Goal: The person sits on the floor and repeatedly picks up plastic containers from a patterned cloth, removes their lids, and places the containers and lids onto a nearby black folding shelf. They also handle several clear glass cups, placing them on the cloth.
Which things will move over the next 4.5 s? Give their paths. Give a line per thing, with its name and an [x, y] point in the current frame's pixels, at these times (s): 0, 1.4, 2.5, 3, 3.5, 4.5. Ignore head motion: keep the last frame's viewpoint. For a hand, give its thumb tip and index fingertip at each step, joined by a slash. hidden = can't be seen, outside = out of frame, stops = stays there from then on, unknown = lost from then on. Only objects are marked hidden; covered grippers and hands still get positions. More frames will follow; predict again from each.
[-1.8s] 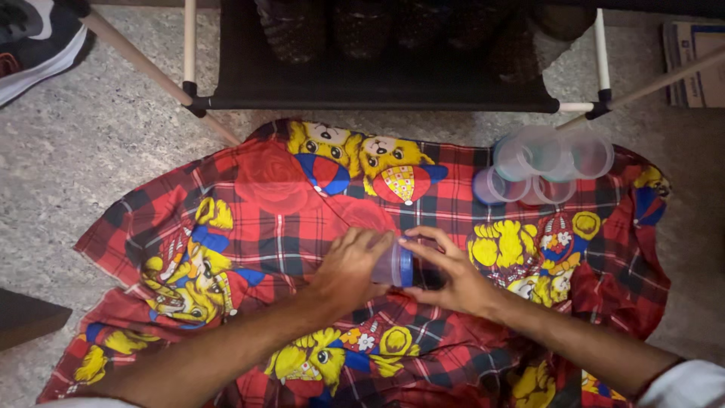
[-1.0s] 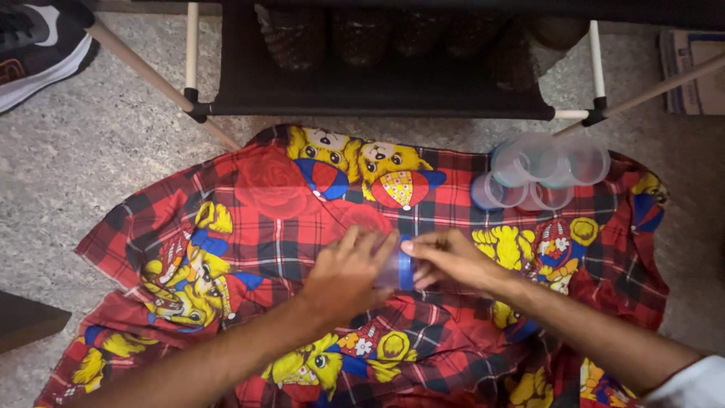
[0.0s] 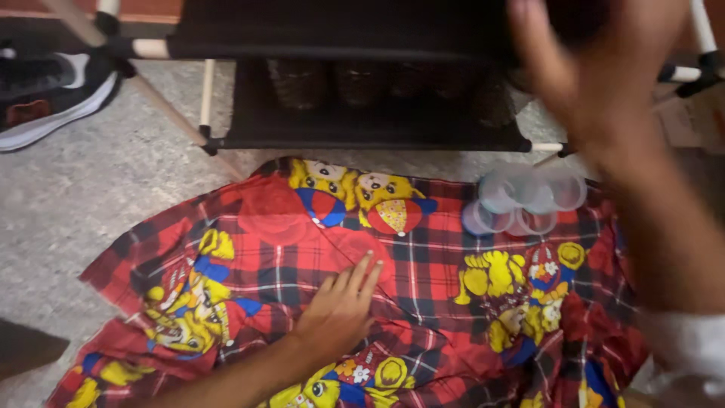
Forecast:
clear plastic jar (teal-lidded): [509, 187] [509, 187] [479, 194] [386, 272] [374, 276] [387, 283]
teal plastic lid: [497, 193] [497, 193] [467, 201] [407, 247] [394, 272] [389, 258]
left hand: [371, 322]/[375, 261] [365, 326]/[379, 271] [379, 305]/[373, 244] [384, 304]/[384, 241] [387, 310]/[380, 245] [400, 292]/[392, 242]
right hand: [532, 70]/[548, 52] [508, 213]/[501, 217] [489, 216]/[487, 225] [423, 267]/[425, 260] [408, 301]/[416, 292] [401, 322]/[401, 253]

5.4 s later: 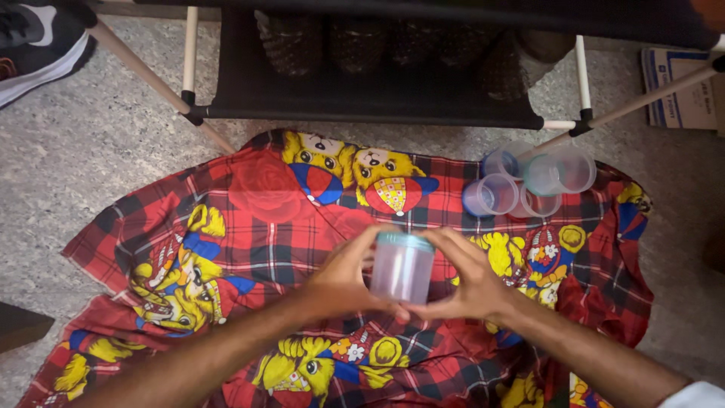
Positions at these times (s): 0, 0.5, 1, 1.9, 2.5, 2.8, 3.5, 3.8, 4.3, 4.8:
clear plastic jar (teal-lidded): [402, 271] [409, 284] [470, 180] hidden hidden hidden hidden hidden hidden hidden
teal plastic lid: [406, 241] [430, 277] [507, 179] hidden hidden hidden hidden hidden hidden hidden
clear plastic jar (blue-lidded): [491, 195] [491, 195] hidden hidden [474, 233] [413, 277] [377, 270] [372, 276] [374, 276] [379, 278]
blue plastic lid: [478, 199] [478, 199] hidden hidden [461, 230] [414, 267] [394, 241] [376, 273] stops
left hand: [404, 320]/[398, 228] [394, 327]/[420, 287] [445, 261]/[388, 160] [382, 304]/[392, 246] [379, 305]/[385, 246] [381, 308]/[383, 245] [382, 303]/[376, 241] [379, 315]/[359, 238] [367, 266]/[366, 257] [368, 268]/[362, 257]
right hand: [409, 307]/[419, 233] [439, 303]/[415, 237] [479, 219]/[518, 136] [488, 221]/[476, 189] [453, 227]/[460, 216] [431, 240]/[434, 240] [409, 266]/[412, 254] [392, 313]/[386, 296] [391, 267]/[386, 255] [394, 269]/[391, 261]

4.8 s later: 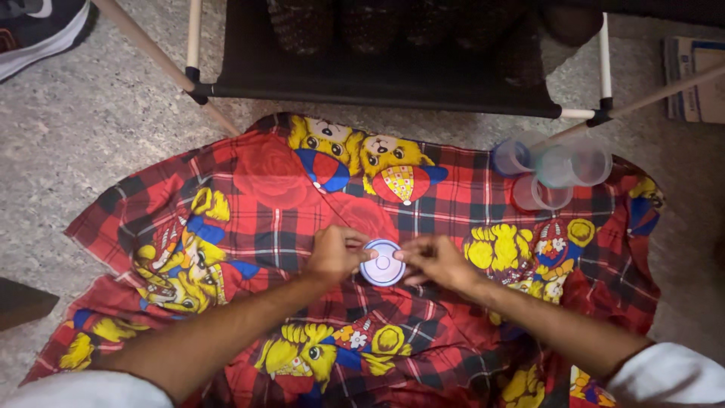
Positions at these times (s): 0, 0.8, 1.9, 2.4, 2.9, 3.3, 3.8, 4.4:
clear plastic jar (blue-lidded): [383, 264] [385, 269] [382, 245] [425, 190] outside outside outside outside
blue plastic lid: [383, 262] [387, 265] [404, 244] [472, 192] outside hidden hidden hidden
left hand: [372, 254]/[366, 243] [372, 274]/[370, 256] [373, 219]/[375, 228] [411, 238]/[382, 185] [398, 263]/[397, 244] [404, 277]/[406, 249] [402, 281]/[404, 253] [380, 297]/[400, 268]
right hand: [398, 255]/[396, 247] [404, 272]/[398, 256] [408, 281]/[405, 214] [466, 231]/[494, 150] outside outside outside [499, 199]/[492, 180]

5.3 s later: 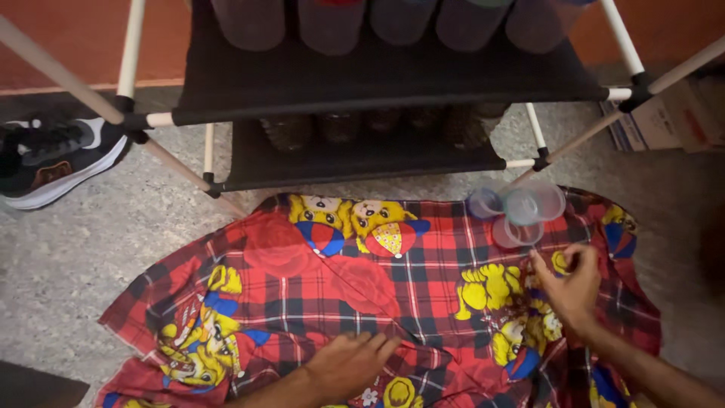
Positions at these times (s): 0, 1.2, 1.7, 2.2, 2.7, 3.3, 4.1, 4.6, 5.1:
large clear jar with teal lid: [535, 204] [531, 199] [530, 216] [398, 302] [381, 300] [373, 302] [382, 298] [401, 323] [418, 252]
left hand: [370, 365]/[391, 335] [369, 364]/[392, 333] [373, 336]/[381, 295] [398, 336]/[392, 264] [383, 334]/[375, 266] [379, 341]/[374, 269] [386, 337]/[388, 270] [396, 365]/[392, 290] [411, 298]/[387, 216]
right hand: [529, 252]/[562, 251] [514, 220]/[537, 207] [507, 243]/[543, 213] [413, 328]/[411, 271] [400, 333]/[400, 271] [405, 336]/[387, 276] [421, 333]/[412, 255] [417, 357]/[405, 283] [428, 295]/[455, 203]

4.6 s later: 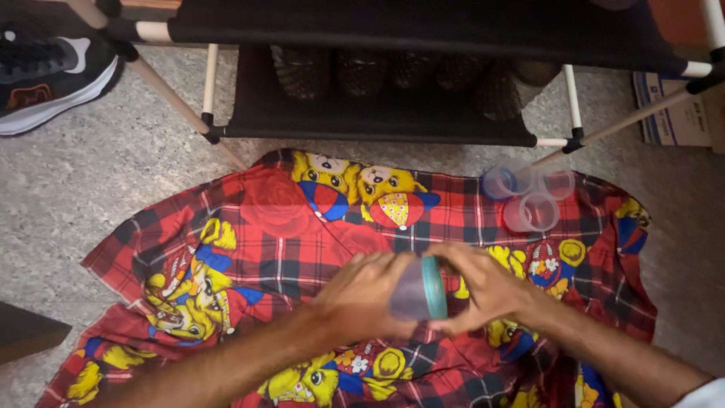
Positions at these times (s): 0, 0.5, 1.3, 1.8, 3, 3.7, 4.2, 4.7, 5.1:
large clear jar with teal lid: [418, 288] [456, 214] outside [257, 7] stops
clear plastic jar with red lid: [530, 213] [530, 213] [530, 213] [530, 213] [403, 269] [382, 275] [397, 279] [476, 121] [459, 79]
left hand: [410, 329]/[411, 255] [441, 261]/[426, 173] [304, 32]/outside [348, 189]/[318, 134] [402, 302]/[400, 231] [386, 312]/[388, 244] [392, 315]/[392, 251] [402, 264]/[377, 185] [400, 272]/[386, 206]
right hand: [431, 323]/[425, 249] [461, 260]/[513, 162] [558, 181]/[579, 166] [533, 223]/[586, 195] [411, 295]/[423, 238] [410, 310]/[398, 260] [412, 270]/[401, 257] [474, 164]/[526, 84] unknown

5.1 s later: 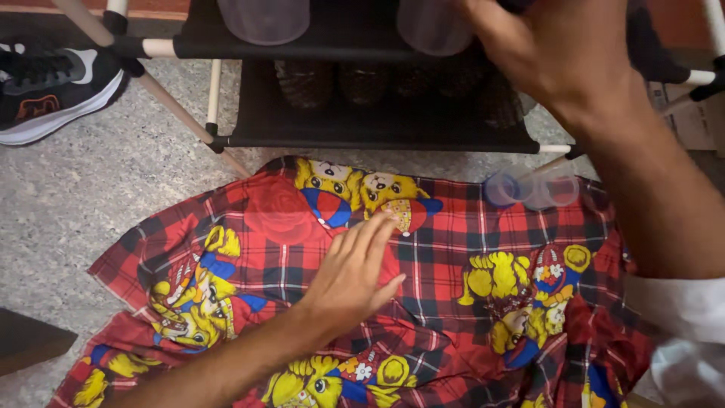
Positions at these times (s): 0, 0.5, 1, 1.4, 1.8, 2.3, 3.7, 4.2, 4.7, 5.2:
clear plastic jar with red lid: [464, 91] [440, 34] stops
small clear jar with teal lid: [554, 192] [554, 192] [554, 192] [554, 192] [554, 192] [554, 196] [374, 289] [379, 285] [396, 269] [401, 250]
left hand: [405, 281]/[392, 215] [458, 330]/[452, 314] [465, 330]/[444, 322] [473, 368]/[471, 366] [367, 357]/[382, 342] [375, 343]/[397, 328] [372, 318]/[373, 261] [371, 308]/[370, 260] [425, 284]/[411, 256] [410, 268]/[392, 202]

